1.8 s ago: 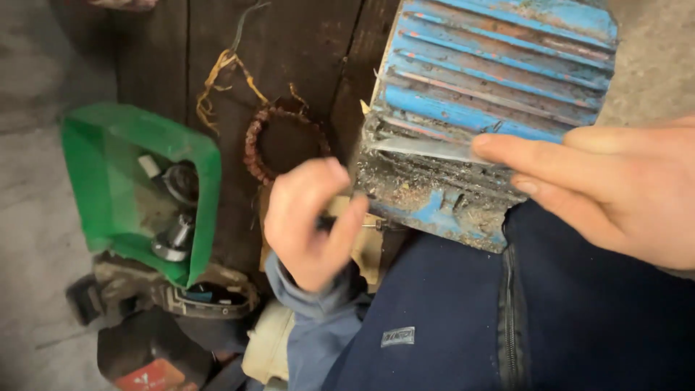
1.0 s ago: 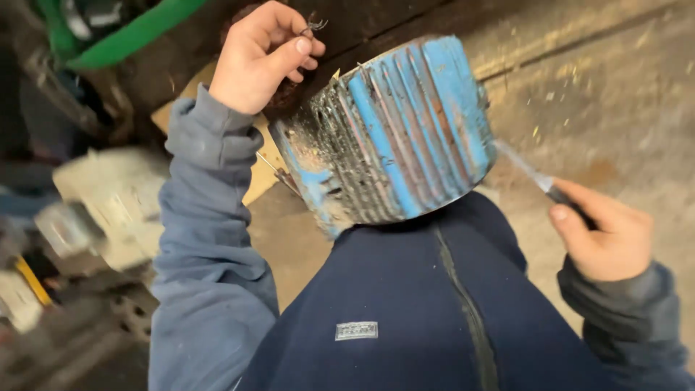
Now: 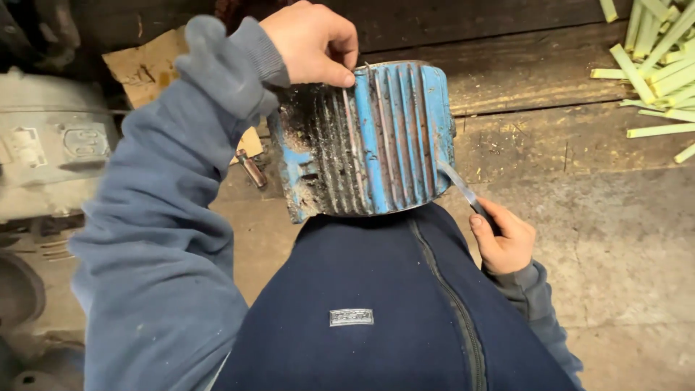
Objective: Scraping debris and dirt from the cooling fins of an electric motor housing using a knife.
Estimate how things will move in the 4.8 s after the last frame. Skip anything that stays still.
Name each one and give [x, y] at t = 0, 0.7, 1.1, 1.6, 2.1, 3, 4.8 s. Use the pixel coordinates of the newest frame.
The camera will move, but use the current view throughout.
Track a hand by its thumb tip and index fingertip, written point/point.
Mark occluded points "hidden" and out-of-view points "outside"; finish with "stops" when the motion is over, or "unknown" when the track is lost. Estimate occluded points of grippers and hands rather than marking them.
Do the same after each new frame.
knife with black handle: [472, 200] [482, 196] [488, 185] [497, 188] [483, 221] [371, 180] hidden
left hand: [352, 77]/[350, 60] [346, 61]/[350, 50] [334, 79]/[350, 63] [333, 68]/[342, 61] unknown
right hand: [473, 216]/[482, 201] [480, 215]/[491, 202] [486, 204]/[497, 188] [495, 211]/[508, 188] [471, 267]/[488, 236] [365, 191]/[367, 182] [432, 27]/[391, 42]

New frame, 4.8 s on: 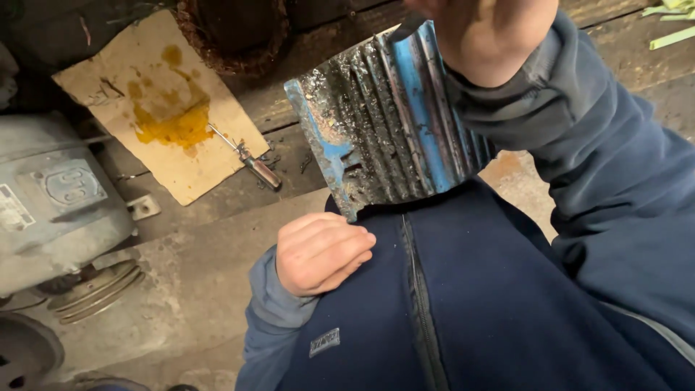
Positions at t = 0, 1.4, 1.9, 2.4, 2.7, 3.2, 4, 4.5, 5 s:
knife with black handle: hidden [442, 165] [453, 188] [483, 170] [469, 135] [443, 67] [398, 113] [424, 38] outside
left hand: [371, 250]/[368, 237] [314, 238]/[312, 227] [305, 228]/[302, 215] [306, 218]/[306, 205] [316, 217]/[315, 206] [306, 210]/[303, 197] [294, 199]/[291, 185] [299, 196]/[293, 183] [395, 174]/[394, 147]
right hand: outside/[452, 7] [430, 204]/[437, 183] [450, 196]/[455, 190] [537, 252]/[474, 221] [482, 78]/[450, 81] [523, 121]/[470, 99] [379, 145]/[425, 139] [530, 70]/[470, 51] outside

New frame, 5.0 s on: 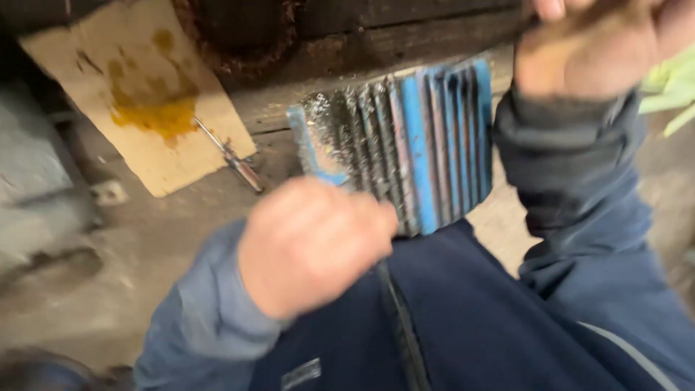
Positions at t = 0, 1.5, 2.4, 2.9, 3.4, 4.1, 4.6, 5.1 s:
knife with black handle: [527, 28] [465, 52] [466, 54] [473, 47] [466, 40] [466, 33] [465, 34] [446, 47]
left hand: [383, 236]/[387, 213] [516, 162]/[512, 132] [516, 157]/[512, 128] [521, 162]/[514, 133] [524, 165]/[523, 140] [525, 163]/[523, 138] [531, 163]/[530, 140] [534, 176]/[529, 178]
right hand: outside/[642, 3] [476, 45]/[459, 48] [486, 49]/[460, 48] [491, 41]/[461, 35] [496, 39]/[459, 34] [500, 27]/[457, 27] [513, 29]/[460, 26] [508, 36]/[447, 42]

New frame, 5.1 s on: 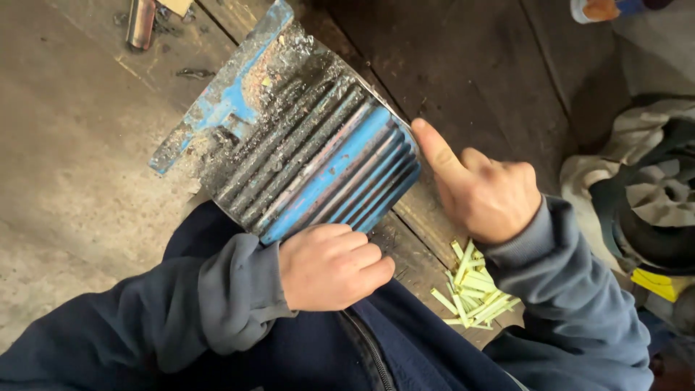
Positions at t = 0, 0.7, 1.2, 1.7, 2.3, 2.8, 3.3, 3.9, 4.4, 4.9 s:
knife with black handle: [413, 128] [431, 131] [398, 113] [448, 125] [425, 133] [421, 136] [412, 149] [423, 127] [427, 192] [433, 171]
left hand: [375, 275]/[370, 274] [376, 274]/[386, 262] [382, 265]/[390, 254] [384, 257]/[394, 250] [384, 236]/[404, 220] [385, 231]/[403, 215] [386, 234]/[405, 217] [384, 230]/[406, 215] [397, 231]/[386, 179] [254, 226]/[253, 219]
right hand: [446, 168]/[420, 124] [446, 156]/[437, 120] [432, 148]/[406, 107] [467, 139]/[450, 129] [448, 150]/[432, 121] [443, 150]/[427, 117] [443, 157]/[413, 140] [439, 141]/[427, 121] [439, 194]/[431, 173] [445, 172]/[446, 159]

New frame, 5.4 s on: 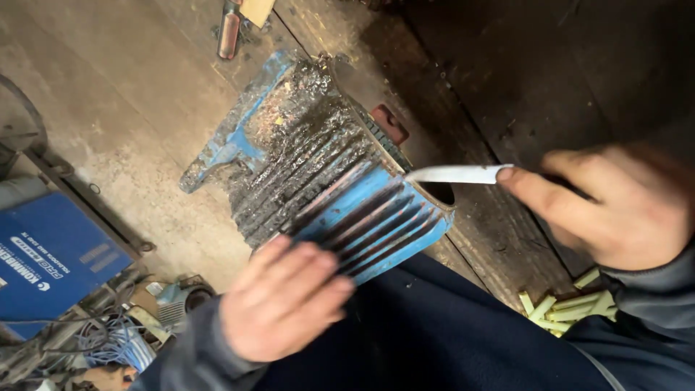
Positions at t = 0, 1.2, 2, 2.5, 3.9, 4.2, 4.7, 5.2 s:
knife with black handle: [502, 174] [493, 172] [496, 187] [481, 206] [423, 201] [437, 189] [420, 192] [478, 192]
left hand: [323, 299]/[328, 268] [354, 278]/[366, 244] [354, 270]/[369, 244] [355, 276]/[370, 243] [357, 281]/[371, 251] [340, 292]/[368, 260] [345, 298]/[371, 271] [351, 295]/[372, 278]
right hand: [539, 189]/[509, 168] [545, 198]/[504, 162] [544, 209]/[500, 190] [518, 231]/[502, 201] [474, 246]/[430, 198] [480, 239]/[441, 187] [468, 238]/[424, 186] [499, 222]/[478, 186]

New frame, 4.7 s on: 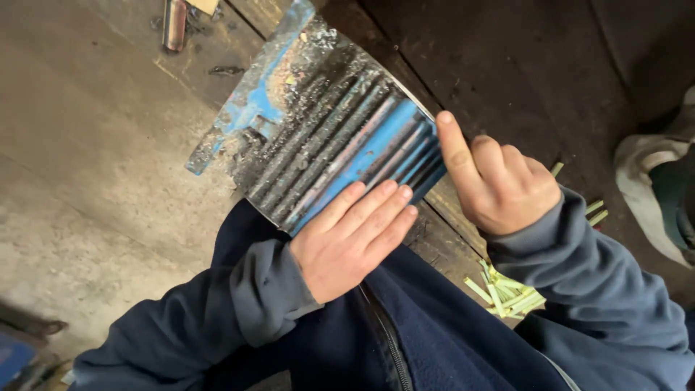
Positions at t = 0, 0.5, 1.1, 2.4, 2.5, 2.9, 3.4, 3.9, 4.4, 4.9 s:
knife with black handle: [437, 123] [491, 104] [435, 113] hidden hidden hidden [495, 69] [406, 161] [270, 262] [277, 274]
left hand: [387, 239]/[407, 206] [388, 240]/[407, 214] [390, 238]/[406, 215] [375, 249]/[388, 229] [375, 249]/[385, 231] [376, 248]/[387, 229] [371, 286]/[385, 272] [294, 188]/[357, 148] [247, 245]/[318, 255] [230, 233]/[274, 268]
right hand: [482, 153]/[445, 111] [508, 128]/[495, 95] [472, 151]/[450, 98] [530, 70]/[532, 72] [521, 86]/[523, 79] [466, 110]/[478, 112] [507, 78]/[503, 66] [400, 215]/[423, 161] [173, 271]/[277, 256] [185, 227]/[224, 242]

